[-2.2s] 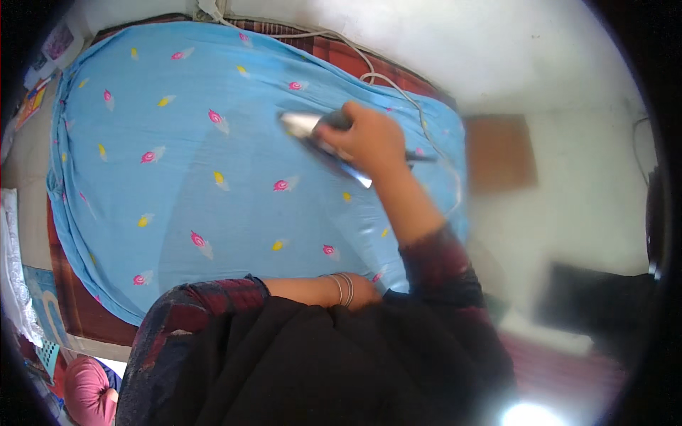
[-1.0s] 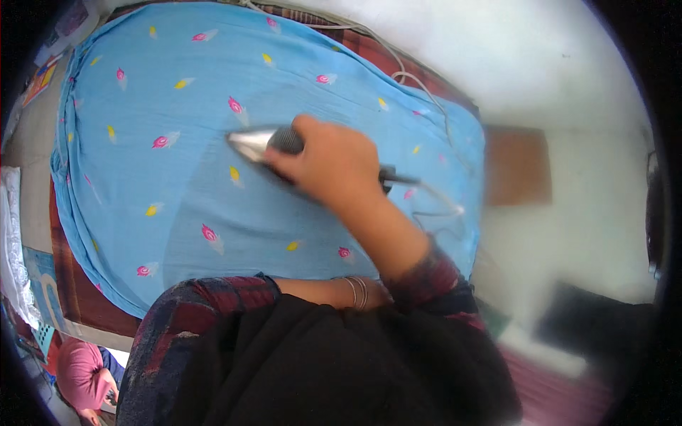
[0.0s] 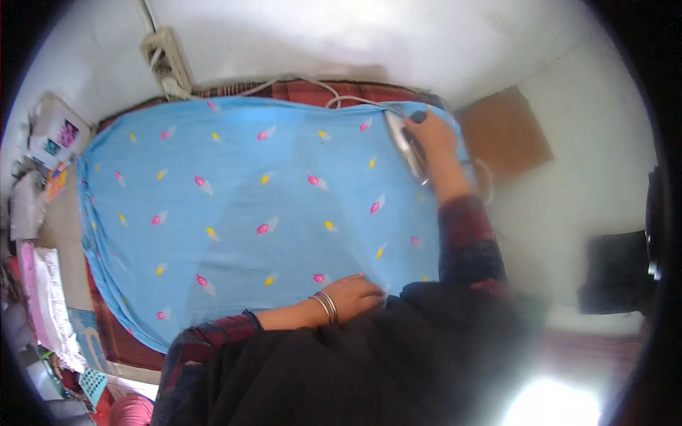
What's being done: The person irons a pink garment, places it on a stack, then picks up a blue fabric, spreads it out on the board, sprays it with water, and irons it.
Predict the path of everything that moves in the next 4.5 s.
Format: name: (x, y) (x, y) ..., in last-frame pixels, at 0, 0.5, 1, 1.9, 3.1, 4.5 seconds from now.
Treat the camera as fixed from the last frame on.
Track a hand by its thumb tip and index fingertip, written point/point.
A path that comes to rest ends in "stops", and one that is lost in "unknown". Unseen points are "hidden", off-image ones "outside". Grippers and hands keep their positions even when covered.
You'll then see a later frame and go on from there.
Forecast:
silver and black clothes iron: (411, 146) (401, 247) (447, 186) (441, 244) (452, 252) (461, 219)
light blue patterned fabric: (264, 213) (264, 213) (264, 213) (264, 213) (264, 213) (324, 195)
left hand: (367, 310)/(378, 302) (351, 296)/(363, 284) (344, 285)/(358, 262) (345, 287)/(354, 265) (378, 228)/(384, 219) (459, 154)/(459, 152)
right hand: (402, 124)/(419, 121) (401, 240)/(409, 226) (447, 171)/(448, 166) (444, 230)/(452, 218) (454, 237)/(462, 229) (465, 197)/(474, 198)

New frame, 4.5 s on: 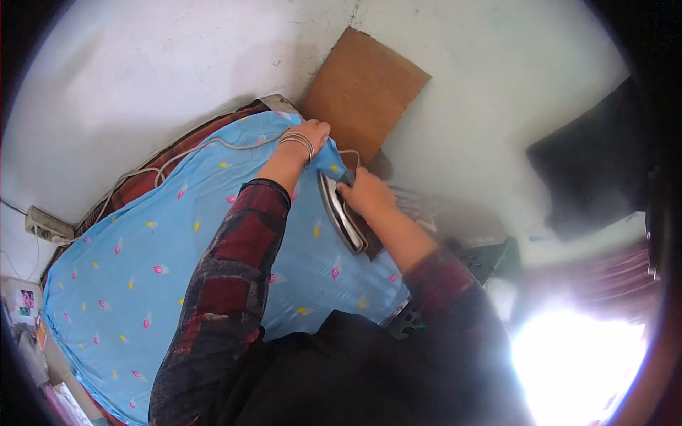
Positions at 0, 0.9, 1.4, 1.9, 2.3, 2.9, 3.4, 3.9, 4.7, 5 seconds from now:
silver and black clothes iron: (350, 213) (353, 180) (353, 180) (377, 181) (278, 234) (248, 209) (221, 157) (214, 177) (203, 149) (235, 208)
light blue patterned fabric: (211, 253) (213, 271) (213, 271) (213, 271) (213, 271) (194, 272) (179, 278) (181, 276) stops
right hand: (339, 187)/(357, 180) (344, 154)/(363, 147) (346, 158)/(365, 146) (366, 159)/(383, 147) (274, 225)/(284, 204) (239, 204)/(246, 181) (206, 152)/(215, 132) (210, 174)/(220, 154) (182, 146)/(191, 126) (231, 210)/(241, 186)

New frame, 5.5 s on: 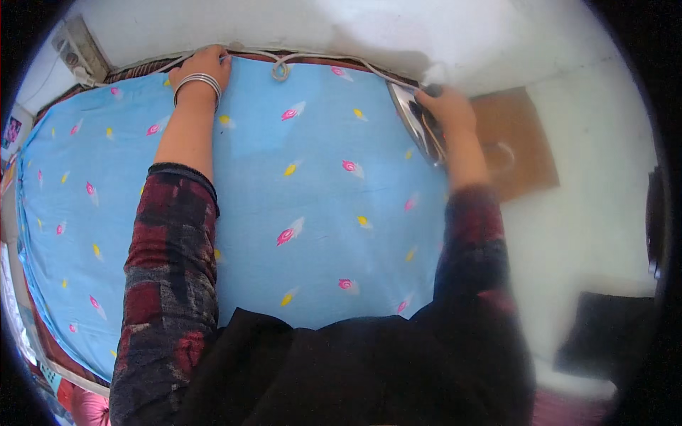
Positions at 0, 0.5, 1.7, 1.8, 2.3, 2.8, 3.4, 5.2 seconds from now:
silver and black clothes iron: (421, 121) (434, 129) (450, 172) (451, 166) (445, 162) (451, 172) (425, 219) (425, 172)
light blue patterned fabric: (226, 202) (230, 201) (242, 207) (242, 207) (242, 207) (242, 207) (242, 207) (293, 190)
right hand: (417, 96)/(435, 97) (424, 96)/(441, 101) (453, 141)/(467, 151) (454, 137)/(467, 147) (447, 133)/(460, 139) (454, 143)/(467, 151) (429, 195)/(448, 189) (430, 150)/(444, 153)

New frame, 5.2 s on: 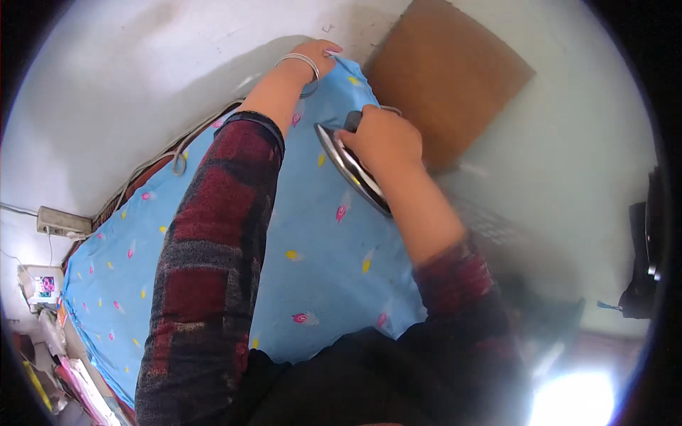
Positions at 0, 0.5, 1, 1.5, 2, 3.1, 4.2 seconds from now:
silver and black clothes iron: (357, 163) (356, 159) (356, 154) (351, 155) (345, 137) (371, 112) (339, 132)
light blue patterned fabric: (256, 240) (258, 239) (256, 238) (249, 245) (245, 247) (188, 282) (188, 282)
left hand: (339, 61)/(339, 50) (344, 57)/(346, 48) (347, 59)/(355, 49) (351, 68)/(348, 70) (340, 62)/(343, 59) unknown
right hand: (346, 139)/(370, 129) (344, 131)/(370, 122) (344, 127)/(370, 117) (342, 126)/(367, 116) (338, 106)/(360, 101) (356, 82)/(376, 79) (316, 125)/(331, 104)

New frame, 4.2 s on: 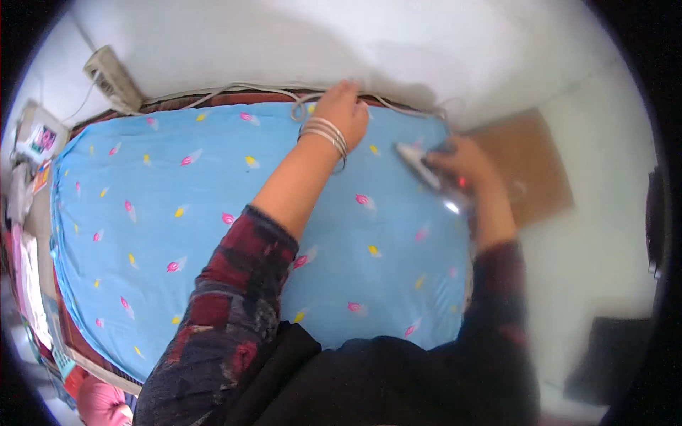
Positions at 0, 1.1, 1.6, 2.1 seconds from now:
silver and black clothes iron: (435, 174) (253, 100) (199, 132) (159, 154)
left hand: (351, 108)/(340, 85) (178, 224)/(178, 210) (185, 245)/(188, 233) (106, 288)/(92, 260)
right hand: (426, 159)/(437, 147) (234, 92)/(255, 67) (183, 124)/(197, 90) (149, 148)/(159, 116)

